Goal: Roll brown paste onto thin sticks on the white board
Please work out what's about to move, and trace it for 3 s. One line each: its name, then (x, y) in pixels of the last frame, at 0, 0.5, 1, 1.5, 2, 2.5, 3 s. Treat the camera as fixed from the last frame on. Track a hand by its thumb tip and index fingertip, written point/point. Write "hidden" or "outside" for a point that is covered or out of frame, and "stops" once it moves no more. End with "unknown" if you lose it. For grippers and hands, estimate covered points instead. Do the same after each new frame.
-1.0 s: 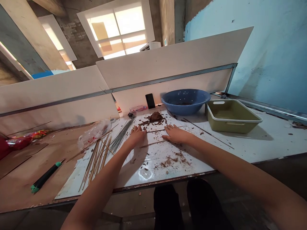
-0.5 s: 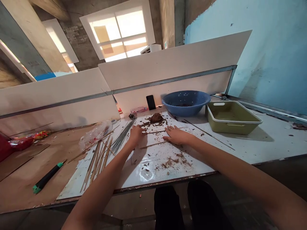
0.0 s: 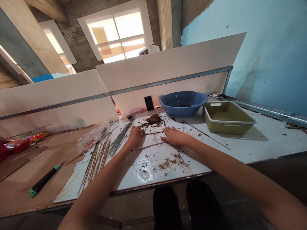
left hand: (144, 134)/(145, 134) (139, 135)/(142, 131) (148, 141)/(148, 133) (148, 141)/(150, 132) (151, 138)/(149, 131) (151, 136)/(150, 131) (151, 135)/(149, 130)

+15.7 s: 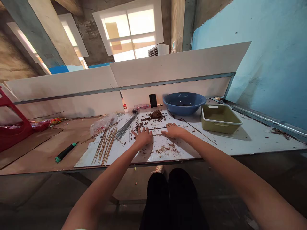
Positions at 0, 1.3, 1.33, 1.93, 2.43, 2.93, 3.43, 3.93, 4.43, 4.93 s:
thin stick coated with brown paste: (158, 128) (158, 129) (158, 129) (162, 131) (167, 131) (165, 130) (164, 130) (161, 130) (162, 129) (167, 130)
left hand: (150, 132)/(149, 128) (131, 125)/(128, 115) (132, 126)/(130, 116) (153, 137)/(154, 131) (162, 136)/(160, 129) (160, 132)/(157, 127) (158, 130)/(155, 125) (156, 131)/(154, 125) (155, 131)/(153, 124) (159, 138)/(159, 127)
right hand: (161, 132)/(166, 125) (163, 134)/(167, 128) (163, 133)/(167, 128) (170, 137)/(171, 129) (161, 138)/(162, 130) (159, 134)/(161, 126) (159, 133)/(163, 125) (159, 131)/(165, 124) (161, 132)/(166, 124) (160, 138)/(156, 131)

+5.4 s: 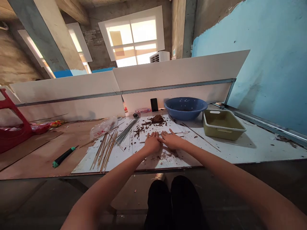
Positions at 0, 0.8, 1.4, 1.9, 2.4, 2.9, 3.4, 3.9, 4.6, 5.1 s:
left hand: (160, 141)/(159, 132) (159, 139)/(156, 133) (157, 135)/(154, 131) (157, 135)/(153, 131) (157, 136)/(152, 131) (157, 137)/(153, 132) (156, 138)/(153, 132) (156, 136)/(153, 131) (165, 143)/(163, 133) (161, 139)/(160, 133)
right hand: (160, 141)/(156, 136) (163, 143)/(162, 137) (162, 137)/(164, 130) (165, 136)/(166, 129) (167, 136)/(168, 129) (168, 137)/(169, 130) (169, 138)/(170, 130) (168, 137)/(170, 130) (163, 141)/(160, 136) (166, 141)/(162, 136)

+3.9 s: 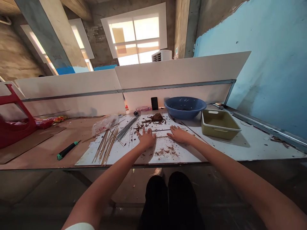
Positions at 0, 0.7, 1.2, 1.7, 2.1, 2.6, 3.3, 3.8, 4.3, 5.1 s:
thin stick coated with brown paste: (162, 130) (167, 131) (167, 132) (165, 133) (164, 132) (165, 133) (163, 130) (163, 131) (164, 133) (173, 130)
left hand: (155, 133)/(152, 129) (164, 141)/(162, 131) (160, 137)/(159, 131) (158, 136)/(157, 131) (158, 136)/(156, 131) (158, 137)/(155, 132) (156, 134)/(154, 130) (156, 135)/(154, 130) (155, 139)/(153, 134) (141, 144)/(144, 138)
right hand: (167, 135)/(169, 128) (162, 139)/(159, 134) (165, 138)/(161, 134) (164, 138)/(163, 131) (164, 138)/(164, 131) (165, 139)/(165, 132) (166, 136)/(168, 129) (167, 138)/(170, 129) (169, 141)/(170, 132) (192, 134)/(192, 136)

